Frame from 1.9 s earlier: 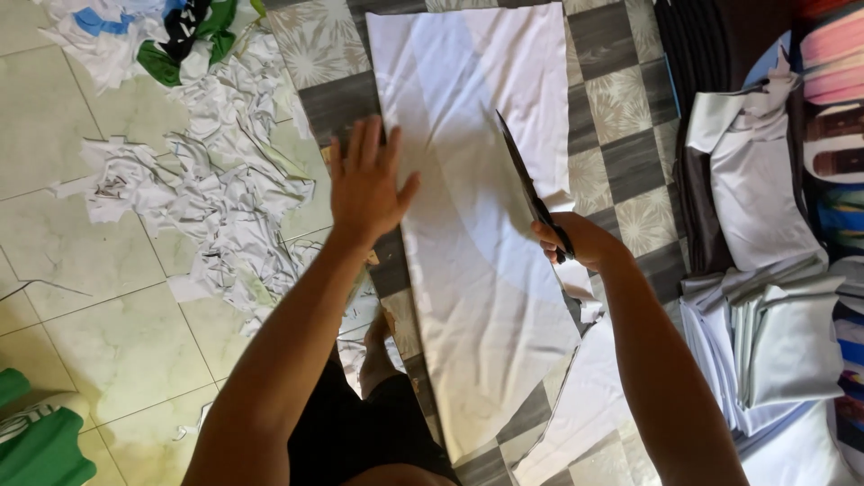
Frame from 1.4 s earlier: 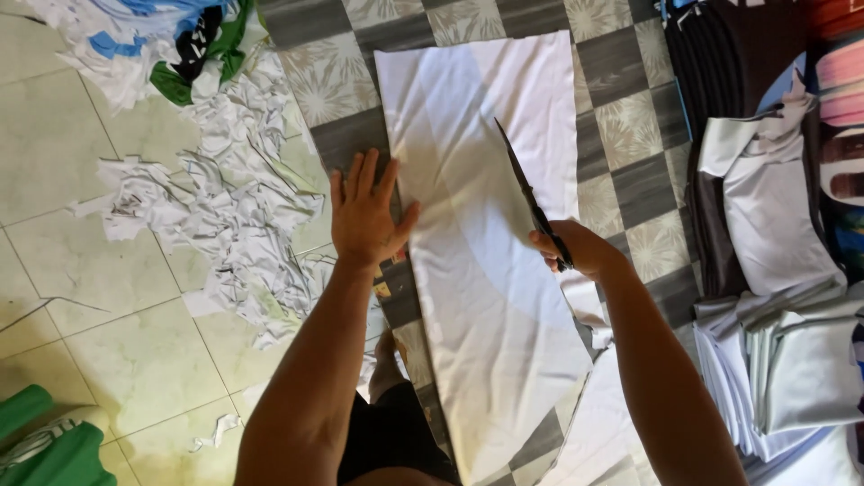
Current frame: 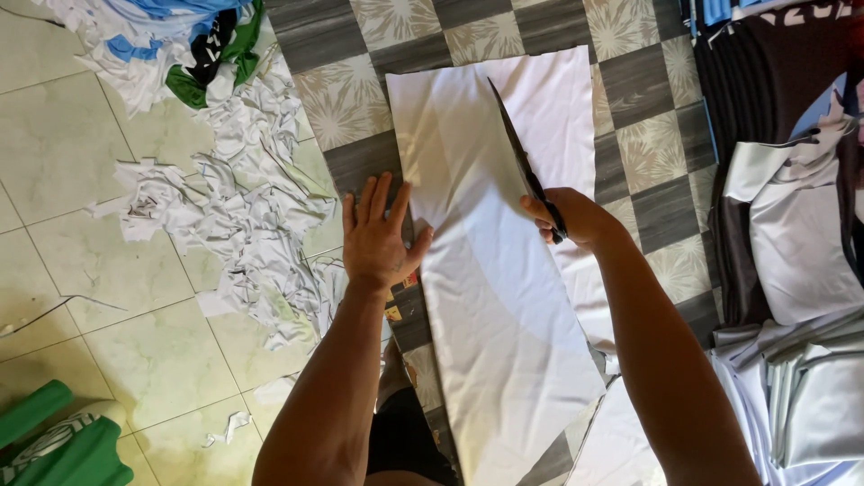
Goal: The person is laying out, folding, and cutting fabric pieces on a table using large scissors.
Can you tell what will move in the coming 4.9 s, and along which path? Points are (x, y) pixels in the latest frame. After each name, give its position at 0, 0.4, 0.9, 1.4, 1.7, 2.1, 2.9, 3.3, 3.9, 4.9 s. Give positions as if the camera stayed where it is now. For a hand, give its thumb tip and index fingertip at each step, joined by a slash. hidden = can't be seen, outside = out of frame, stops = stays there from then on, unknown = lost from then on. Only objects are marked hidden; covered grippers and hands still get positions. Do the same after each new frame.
large black-handled scissors: (531, 178) (525, 167) (520, 149) (521, 138) (518, 136) (560, 130) outside outside outside outside
white fabric panel with faint curved print: (486, 267) (486, 265) (487, 269) (490, 265) (490, 264) (495, 275) (482, 281) (500, 328) (495, 313) (511, 370)
white fabric offcut strip: (567, 169) (567, 169) (567, 169) (567, 169) (567, 169) (578, 132) outside outside outside outside
left hand: (429, 229)/(408, 183) (427, 229)/(406, 183) (428, 229)/(406, 183) (429, 227)/(406, 183) (430, 229)/(407, 183) (428, 230)/(408, 183) (474, 91)/(478, 80) (508, 350)/(517, 344) (464, 259)/(455, 233) (502, 476)/(508, 469)
right hand: (516, 195)/(542, 215) (508, 187)/(535, 204) (503, 165)/(531, 186) (506, 156)/(533, 177) (499, 161)/(532, 179) (530, 144)/(553, 171) outside outside outside outside

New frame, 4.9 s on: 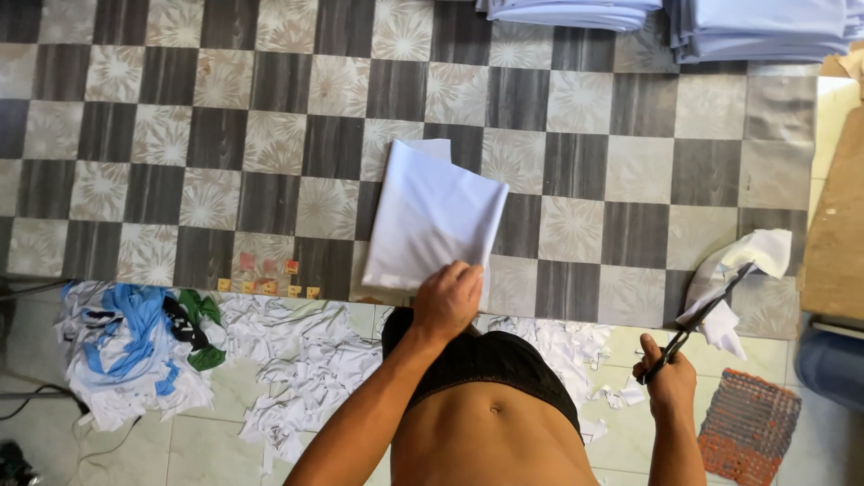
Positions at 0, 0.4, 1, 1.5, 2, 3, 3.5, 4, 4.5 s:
large black-handled scissors: (693, 323) (610, 309) (568, 225) (573, 219) (573, 219) (557, 191) hidden hidden hidden
white fabric panel with faint curved print: (435, 223) (449, 229) (448, 233) (446, 216) outside outside stops
white fabric offcut strip: (732, 277) (687, 271) (630, 351) hidden hidden hidden hidden hidden hidden
left hand: (479, 276)/(480, 269) (394, 270)/(364, 248) (386, 267)/(379, 265) (411, 211)/(414, 214) outside (147, 209)/(111, 199) outside (62, 81)/(46, 61) (174, 162)/(179, 165)
right hand: (646, 336)/(645, 355) (571, 318)/(577, 326) (560, 275)/(587, 264) (472, 247)/(471, 249) outside (564, 203)/(571, 195) (458, 216)/(471, 209) (206, 178)/(218, 172) (227, 192)/(239, 151)

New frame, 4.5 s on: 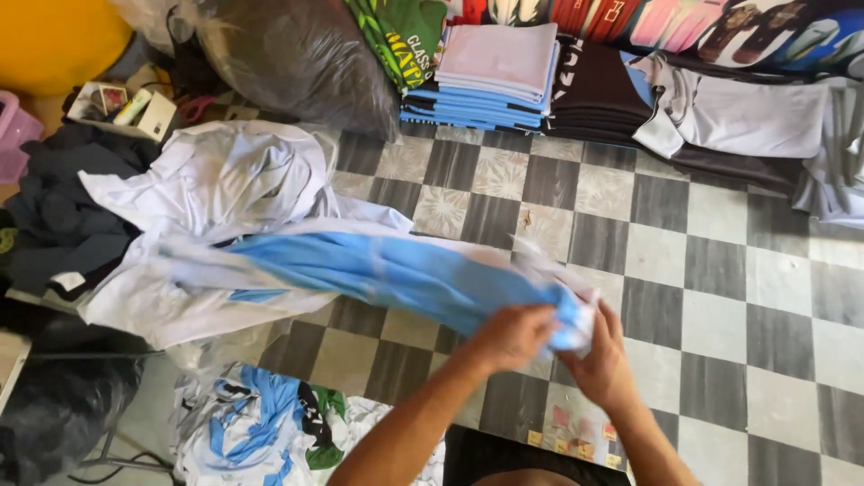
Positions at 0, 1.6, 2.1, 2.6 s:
white fabric with light blue printed panels: (405, 277) outside outside outside
left hand: (546, 325)/(538, 324) outside (729, 400)/(704, 361) outside

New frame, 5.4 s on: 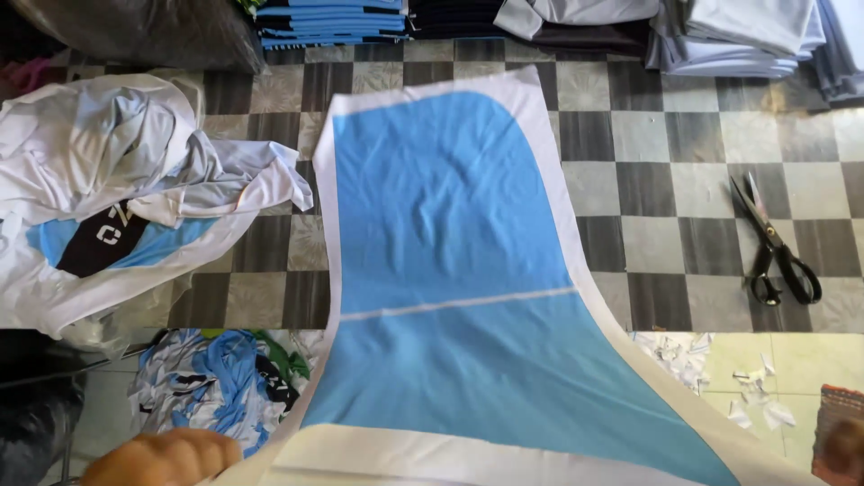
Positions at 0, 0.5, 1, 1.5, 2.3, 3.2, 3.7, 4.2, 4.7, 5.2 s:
white fabric with light blue printed panels: (459, 297) (474, 246) (464, 234) (459, 232) (468, 205) (477, 230) (495, 229) (489, 213) (490, 212) (483, 213)
left hand: (185, 453)/(199, 441) (308, 245)/(306, 240) (315, 184)/(316, 184) (307, 162)/(308, 161) (346, 115)/(337, 103) (370, 327)/(361, 324) (385, 145)/(382, 127) (356, 125)/(358, 123) (360, 127)/(361, 129) (360, 133)/(361, 128)

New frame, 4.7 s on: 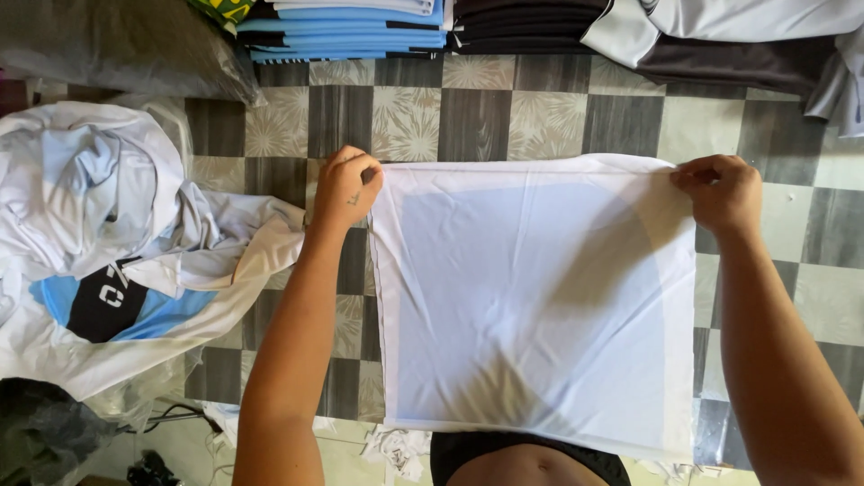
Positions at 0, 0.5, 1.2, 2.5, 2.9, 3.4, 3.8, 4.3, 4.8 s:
white fabric with light blue printed panels: (536, 300) (525, 297) (528, 299) (537, 300) (534, 296) (529, 291) (533, 291) (536, 274) (527, 271)
left hand: (376, 176)/(378, 177) (377, 177)/(377, 173) (374, 179)/(374, 173) (382, 170)/(382, 163) (372, 165)/(374, 167) (371, 162)/(367, 160) (373, 166)/(365, 154) (401, 200)/(388, 178) (407, 393)/(388, 367)
right hand: (676, 177)/(680, 172) (672, 178)/(684, 167) (678, 163)/(680, 162) (676, 168)/(684, 163) (693, 148)/(684, 162) (690, 139)/(694, 141) (686, 147)/(698, 143) (666, 198)/(673, 177) (685, 400)/(694, 385)

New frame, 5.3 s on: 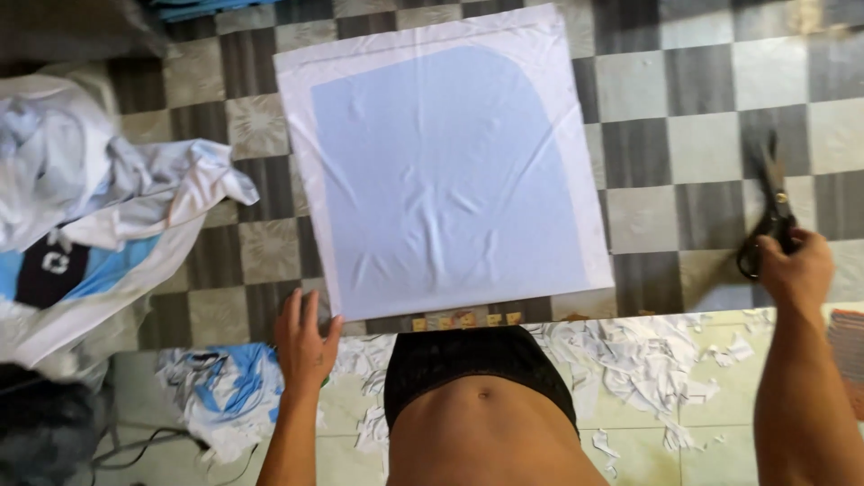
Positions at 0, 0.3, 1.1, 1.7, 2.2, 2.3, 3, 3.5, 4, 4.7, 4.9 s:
large black-handled scissors: (779, 205) (788, 214) (389, 403) (353, 366) (354, 358) (350, 359) (345, 344) (340, 327) (335, 314) (331, 284) (329, 274)
left hand: (338, 316)/(316, 292) (338, 320)/(319, 295) (342, 323)/(339, 321) (338, 325)/(335, 323) stops
right hand: (757, 241)/(784, 234) (730, 258)/(754, 254) (390, 463)/(400, 445) (345, 404)/(359, 402) (344, 395)/(359, 400) (340, 396)/(355, 403) (334, 375)/(352, 387) (327, 354)/(345, 370) (322, 339)/(341, 355) (320, 304)/(338, 326) (315, 297)/(336, 318)

